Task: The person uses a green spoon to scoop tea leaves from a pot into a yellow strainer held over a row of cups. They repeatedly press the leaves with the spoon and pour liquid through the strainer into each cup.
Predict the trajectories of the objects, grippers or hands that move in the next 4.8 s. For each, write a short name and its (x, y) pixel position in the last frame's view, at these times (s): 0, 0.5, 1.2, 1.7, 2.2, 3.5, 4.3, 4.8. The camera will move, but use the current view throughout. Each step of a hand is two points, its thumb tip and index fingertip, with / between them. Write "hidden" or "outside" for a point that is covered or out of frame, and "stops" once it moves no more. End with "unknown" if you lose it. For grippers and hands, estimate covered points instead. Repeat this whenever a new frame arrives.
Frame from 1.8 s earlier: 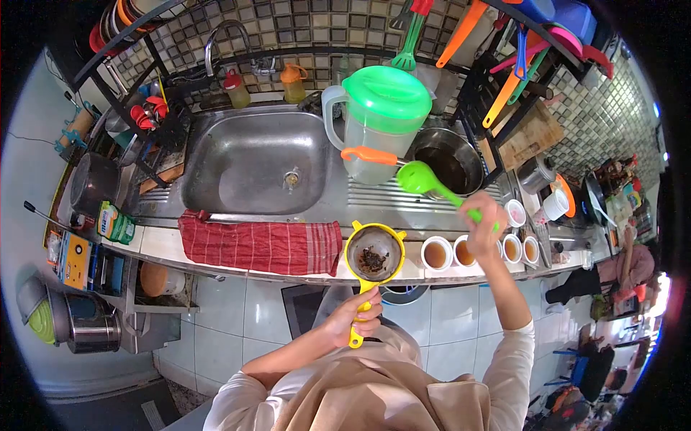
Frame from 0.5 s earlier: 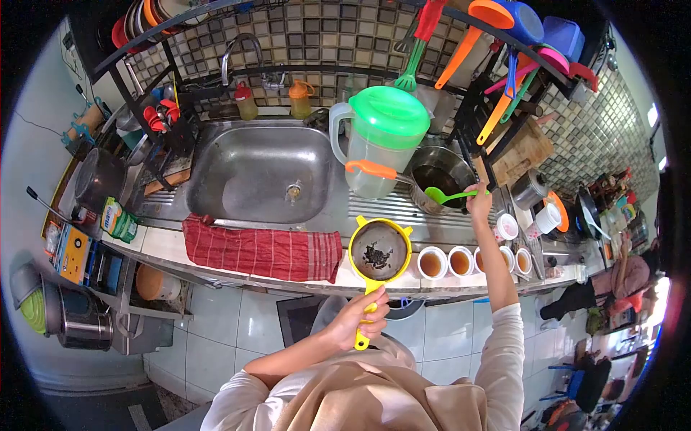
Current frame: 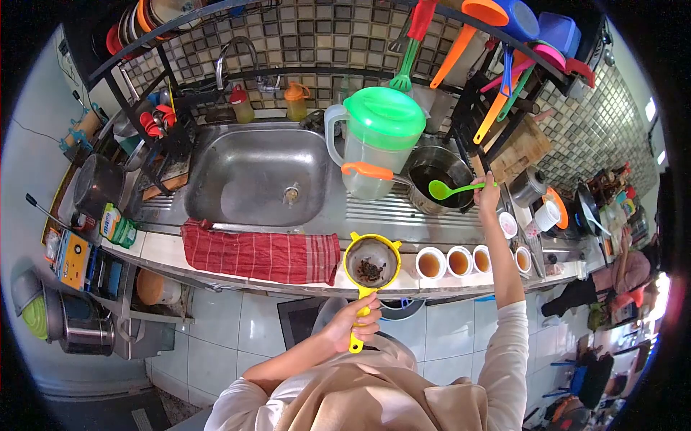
green plastic ladle spoon: (451, 191) (450, 184) (395, 240) (388, 248) (382, 263) (445, 197) (452, 185) (423, 203)
right hand: (491, 171)/(474, 183) (494, 158)/(478, 173) (440, 184)/(428, 217) (417, 219)/(412, 246) (402, 286)/(406, 284) (482, 177)/(467, 188) (492, 161)/(478, 175) (470, 160)/(459, 182)

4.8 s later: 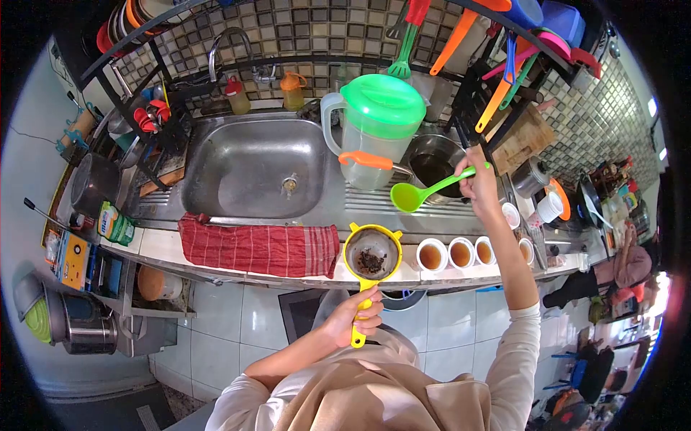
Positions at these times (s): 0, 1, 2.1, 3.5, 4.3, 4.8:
green plastic ladle spoon: (424, 194) (394, 237) (395, 247) (379, 245) (384, 259) (383, 266)
right hand: (473, 149)/(461, 172) (430, 193)/(421, 226) (427, 267)/(422, 269) (387, 227)/(394, 244) (392, 312)/(408, 306) (394, 313)/(407, 308)

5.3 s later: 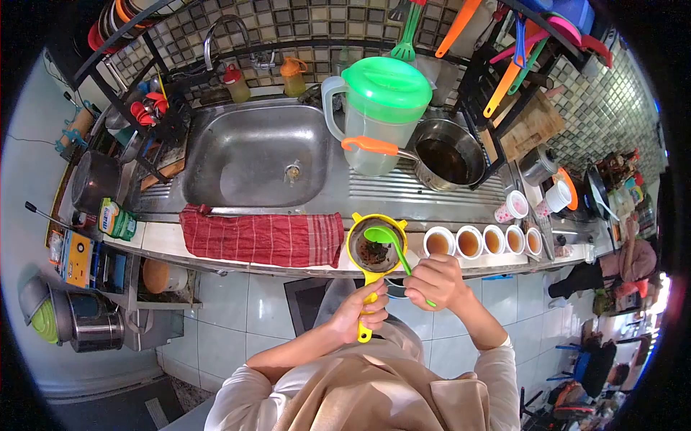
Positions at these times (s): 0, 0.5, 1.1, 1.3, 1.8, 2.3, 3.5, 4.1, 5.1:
green plastic ladle spoon: (395, 244) (388, 250) (397, 248) (400, 242) (380, 242) (372, 244) (386, 259) (462, 165) (461, 161)
right hand: (404, 290)/(414, 286) (391, 306)/(398, 299) (407, 282)/(413, 281) (419, 241)/(420, 253) (368, 223)/(377, 239) (350, 236)/(367, 246) (396, 277)/(400, 276) (476, 155)/(471, 163) (477, 157)/(472, 160)

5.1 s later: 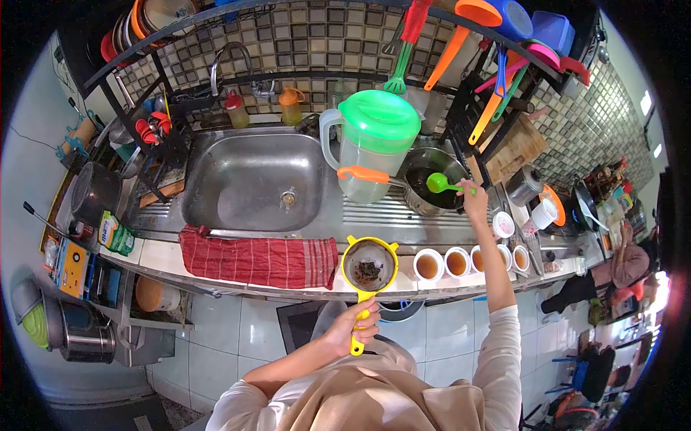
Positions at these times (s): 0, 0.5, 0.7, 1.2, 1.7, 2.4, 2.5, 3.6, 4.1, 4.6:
green plastic ladle spoon: (448, 186) (441, 188) (434, 195) (436, 190) (437, 190) (439, 192) (440, 190) (438, 191) (439, 190) (444, 188)
right hand: (463, 182)/(459, 185) (444, 186)/(445, 189) (439, 184)/(438, 189) (459, 179)/(451, 187) (465, 177)/(456, 183) (465, 179)/(456, 186) (468, 179)/(459, 183) (467, 178)/(459, 186) (471, 175)/(462, 181) (476, 172)/(468, 179)

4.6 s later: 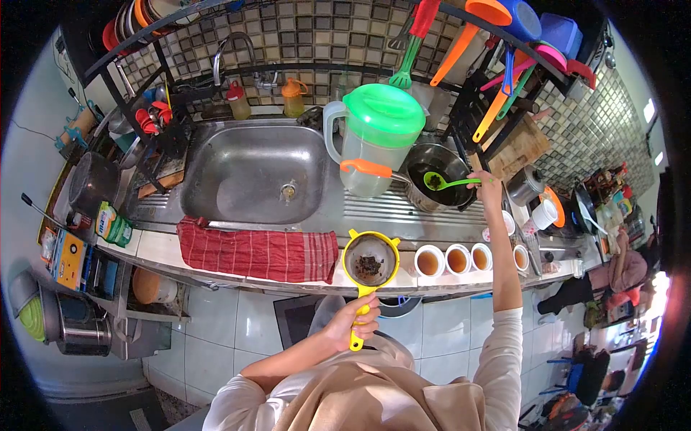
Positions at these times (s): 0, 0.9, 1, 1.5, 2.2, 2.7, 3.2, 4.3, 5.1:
green plastic ladle spoon: (447, 184) (439, 191) (433, 197) (398, 239) (387, 252) (397, 251) (407, 246) (403, 250) (383, 250)
right hand: (479, 169)/(470, 176) (485, 161)/(475, 173) (480, 162)/(471, 175) (433, 197)/(429, 216) (395, 285)/(409, 280) (412, 288)/(424, 285) (435, 262)/(441, 264) (436, 248)/(434, 258) (385, 224)/(390, 240)

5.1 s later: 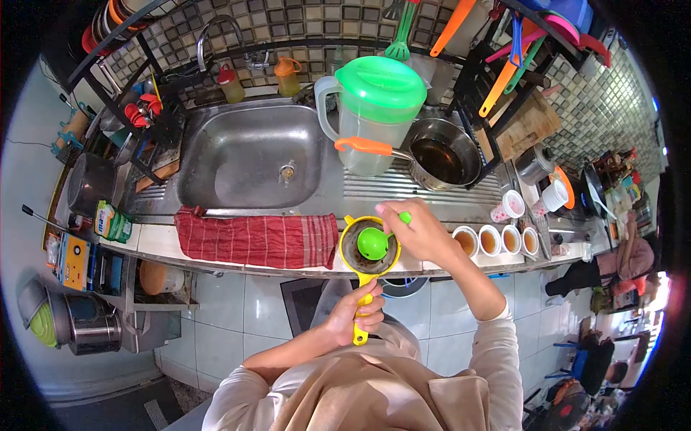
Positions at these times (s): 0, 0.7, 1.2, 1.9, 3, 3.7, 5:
green plastic ladle spoon: (381, 237) (372, 239) (384, 242) (380, 249) (388, 253) (379, 247) (389, 282)
left hand: (374, 281)/(371, 297) (373, 280)/(373, 297) (373, 281)/(371, 297) (372, 282)/(373, 298) (373, 280)/(372, 297) (371, 283)/(384, 287) (373, 286)/(375, 299)
right hand: (382, 209)/(389, 226) (363, 233)/(369, 238) (387, 229)/(392, 228) (392, 307)/(390, 308) (406, 316)/(383, 317) (371, 314)/(372, 310) (394, 349)/(384, 341)

